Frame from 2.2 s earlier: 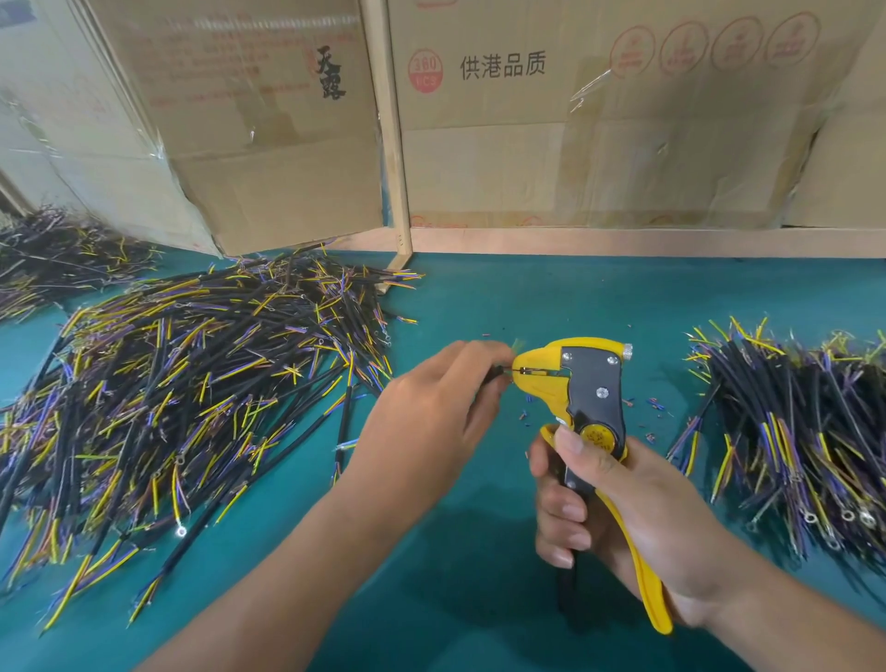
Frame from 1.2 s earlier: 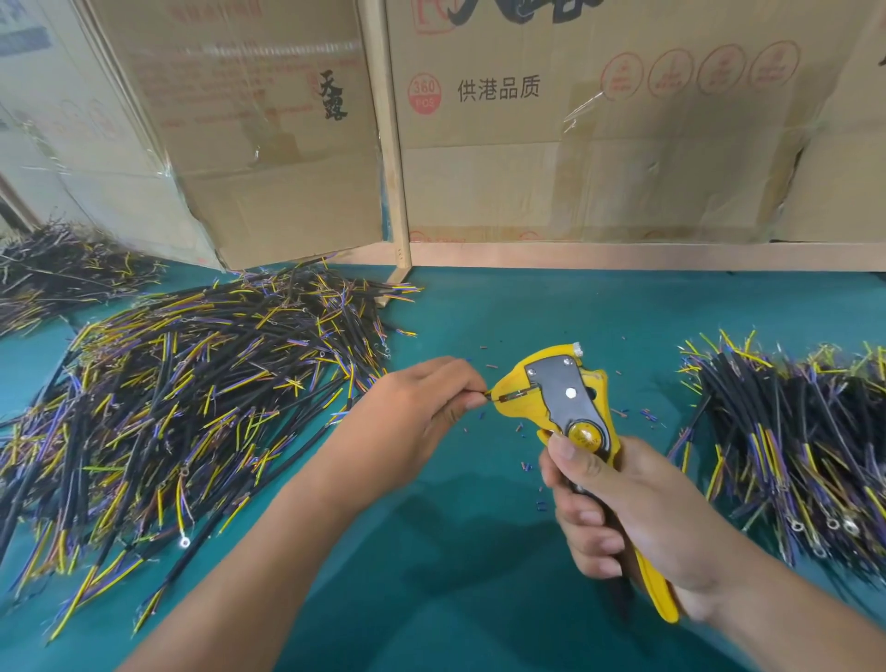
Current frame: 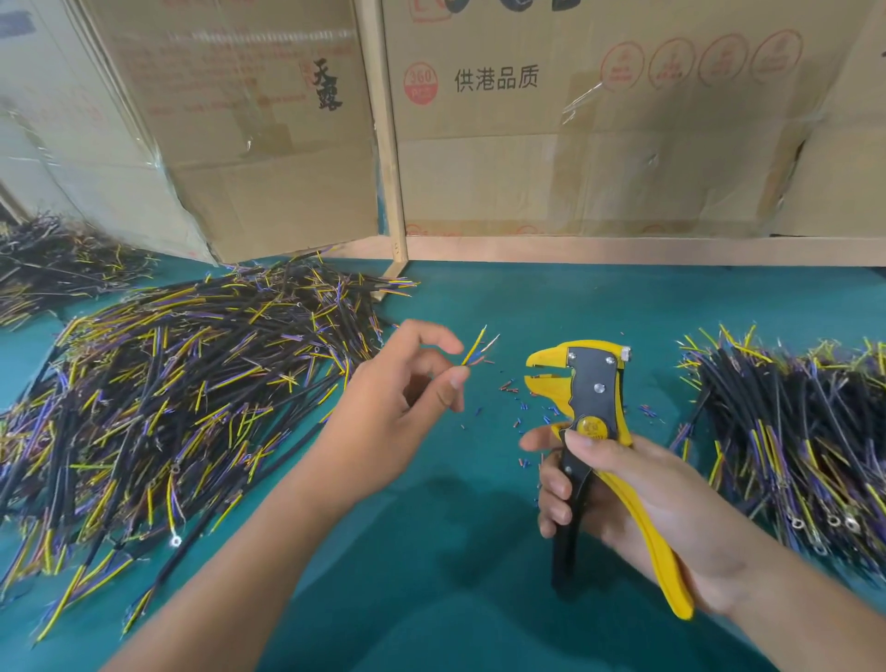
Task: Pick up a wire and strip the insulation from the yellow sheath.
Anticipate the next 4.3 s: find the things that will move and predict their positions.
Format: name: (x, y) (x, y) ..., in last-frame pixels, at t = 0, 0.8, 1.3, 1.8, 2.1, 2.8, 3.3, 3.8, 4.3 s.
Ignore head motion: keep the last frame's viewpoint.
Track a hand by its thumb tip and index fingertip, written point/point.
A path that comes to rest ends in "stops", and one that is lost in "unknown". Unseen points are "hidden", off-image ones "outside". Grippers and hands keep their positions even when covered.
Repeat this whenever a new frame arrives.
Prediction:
yellow and black wire stripper: (592, 441) (582, 454) (572, 466) (576, 464) stops
black-sheathed wire with colored leads: (422, 388) (437, 380) (459, 392) (462, 394) (462, 404) (468, 408) stops
left hand: (463, 369)/(460, 362) (457, 359)/(481, 368) (481, 381)/(496, 377) (487, 389)/(494, 383) (489, 395)/(497, 381) (494, 399)/(492, 385) stops
right hand: (555, 441)/(514, 454) (551, 465)/(504, 473) (540, 474)/(488, 481) (543, 474)/(493, 483) (540, 474)/(496, 484) (545, 456)/(505, 487) (547, 463)/(504, 487) stops

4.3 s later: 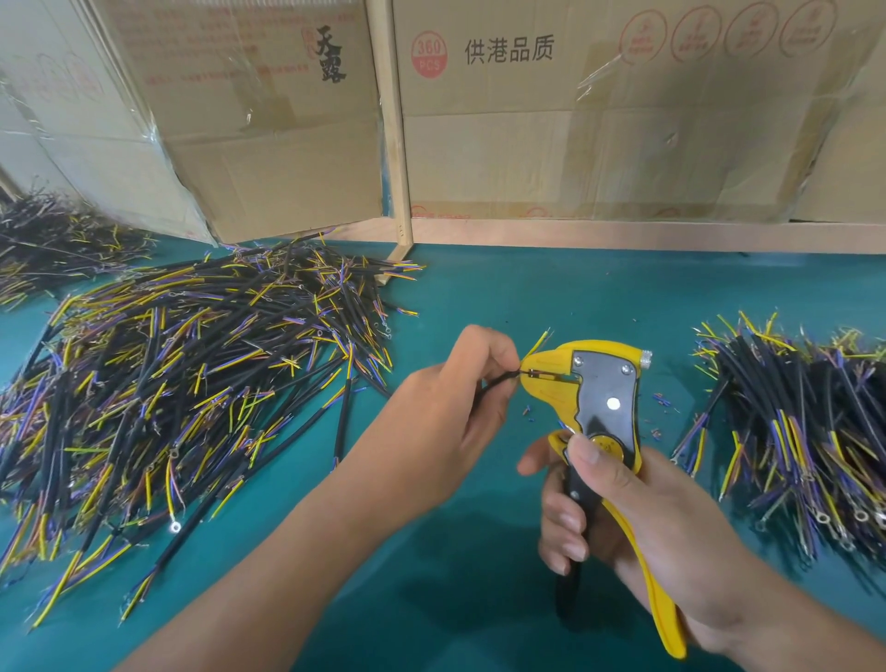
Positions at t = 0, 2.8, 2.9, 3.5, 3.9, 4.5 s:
yellow and black wire stripper: (602, 454) (617, 434) (615, 435) (611, 445) (608, 452) (615, 437)
left hand: (505, 385)/(507, 373) (495, 372)/(510, 381) (495, 373)/(509, 382) (497, 378)/(511, 385) (500, 383)/(500, 385) (495, 380)/(485, 373)
right hand: (570, 450)/(519, 481) (602, 425)/(529, 443) (603, 439)/(528, 459) unknown

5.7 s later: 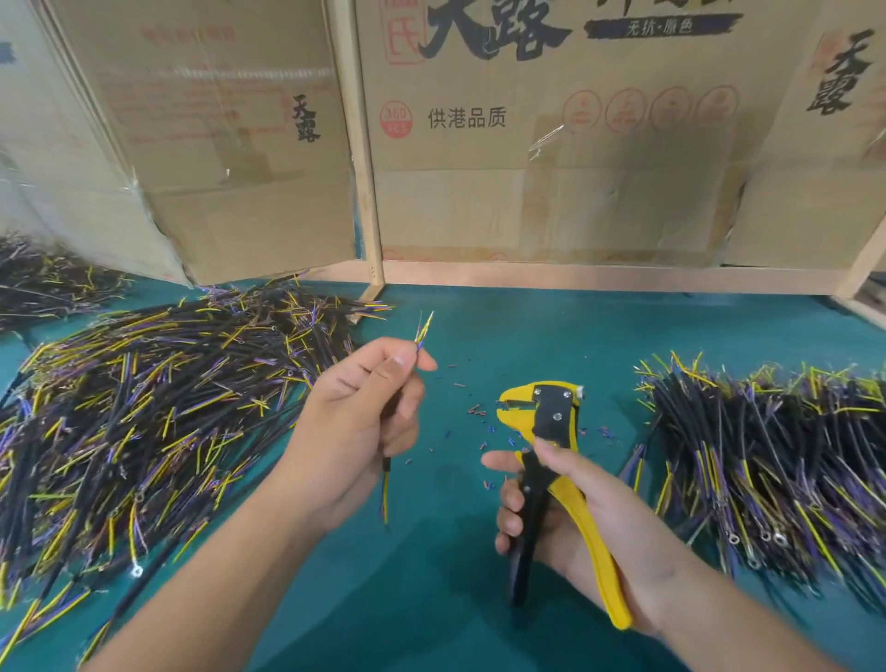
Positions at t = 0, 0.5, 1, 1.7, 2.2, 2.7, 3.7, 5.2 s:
yellow and black wire stripper: (550, 468) (548, 475) (547, 481) (533, 475) stops
black-sheathed wire with colored leads: (393, 413) (705, 398) hidden hidden hidden hidden hidden hidden
black-sheathed wire with colored leads: (311, 450) (311, 450) (311, 450) (331, 439) (394, 404) (387, 407) (397, 417) (391, 431)
left hand: (416, 353)/(435, 369) (671, 336)/(676, 363) (589, 367)/(575, 383) (334, 413)/(324, 398) (389, 373)/(395, 368) (380, 375)/(382, 345) (417, 389)/(442, 385) (431, 378)/(442, 371)

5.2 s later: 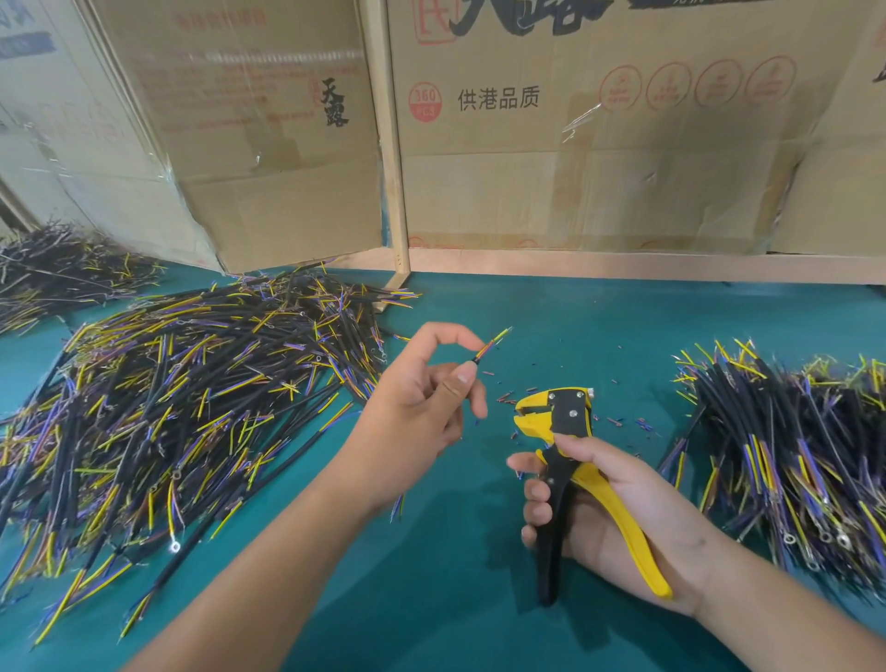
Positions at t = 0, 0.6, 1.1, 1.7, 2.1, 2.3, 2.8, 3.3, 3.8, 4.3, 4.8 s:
yellow and black wire stripper: (569, 464) (572, 455) (579, 463) (585, 468) (587, 472) (590, 473) (602, 470) (598, 456) (613, 441) (598, 454) (601, 453)
black-sheathed wire with colored leads: (432, 413) (440, 399) (469, 390) (480, 396) (484, 398) (484, 401) (475, 407) (459, 402) (416, 383) (448, 437) (452, 435)
left hand: (465, 363)/(477, 355) (468, 367)/(497, 365) (482, 373)/(505, 362) (496, 382)/(517, 370) (502, 388)/(517, 377) (503, 389)/(516, 379) (512, 394)/(507, 383) (485, 391)/(488, 388) (439, 356)/(451, 350) (485, 378)/(507, 374) (483, 372)/(508, 376)
right hand: (543, 437)/(503, 461) (550, 442)/(501, 459) (548, 470)/(503, 461) (545, 478)/(503, 463) (545, 477)/(504, 472) (555, 474)/(506, 478) (562, 446)/(520, 490) (551, 425)/(531, 486) (572, 426)/(526, 436) (572, 445)/(506, 446) (571, 441)/(508, 445)

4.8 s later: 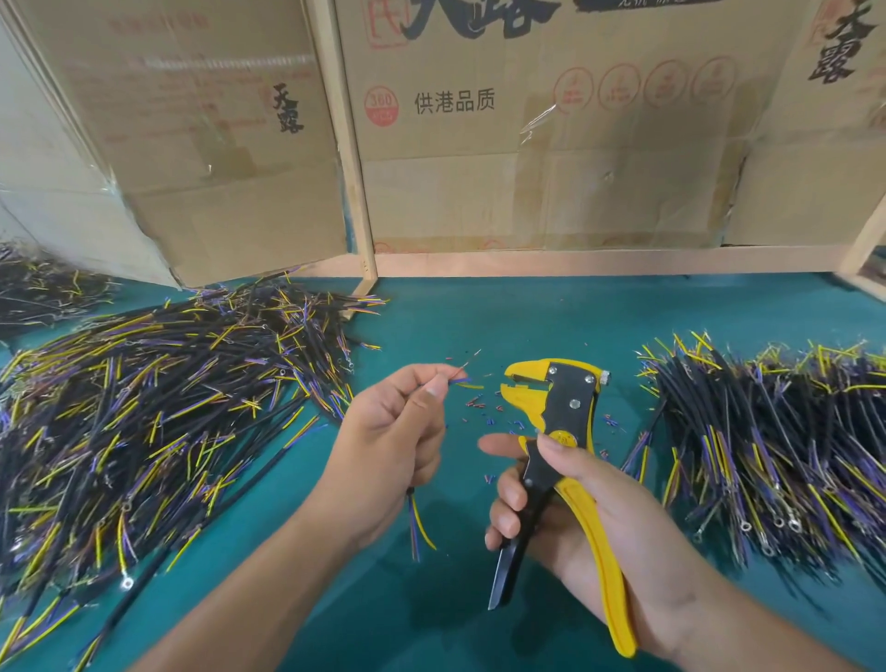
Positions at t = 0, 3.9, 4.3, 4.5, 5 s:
yellow and black wire stripper: (561, 456) hidden hidden hidden (553, 481)
black-sheathed wire with colored leads: (413, 446) hidden hidden hidden (437, 432)

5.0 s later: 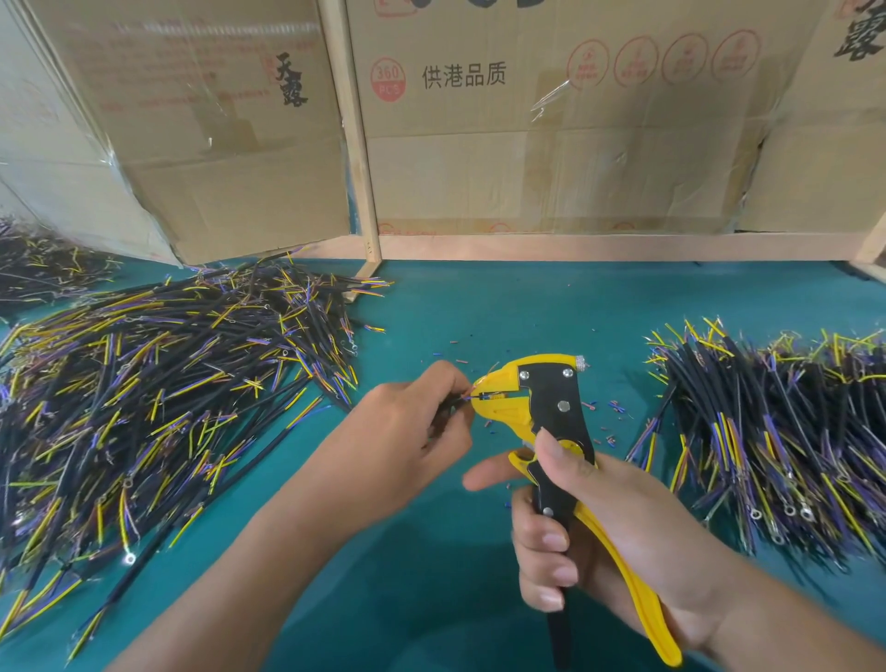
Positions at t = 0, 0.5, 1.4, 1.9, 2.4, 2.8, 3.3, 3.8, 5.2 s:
yellow and black wire stripper: (563, 463) (569, 446) (561, 435) (575, 429) (577, 459) (570, 446) (562, 429) stops
black-sheathed wire with colored leads: (440, 416) (436, 414) (378, 394) (414, 404) (650, 359) (706, 396) hidden hidden hidden
black-sheathed wire with colored leads: hidden hidden hidden hidden (339, 398) (339, 398) (342, 400) (355, 406) (430, 399)
left hand: (466, 415)/(466, 416) (455, 415)/(451, 413) (425, 366)/(408, 384) (471, 322)/(493, 348) (692, 265)/(712, 268) unknown
right hand: (530, 451)/(464, 501) (548, 422)/(496, 487) (522, 443)/(500, 445) (551, 416)/(515, 417) (544, 432)/(507, 438) unknown

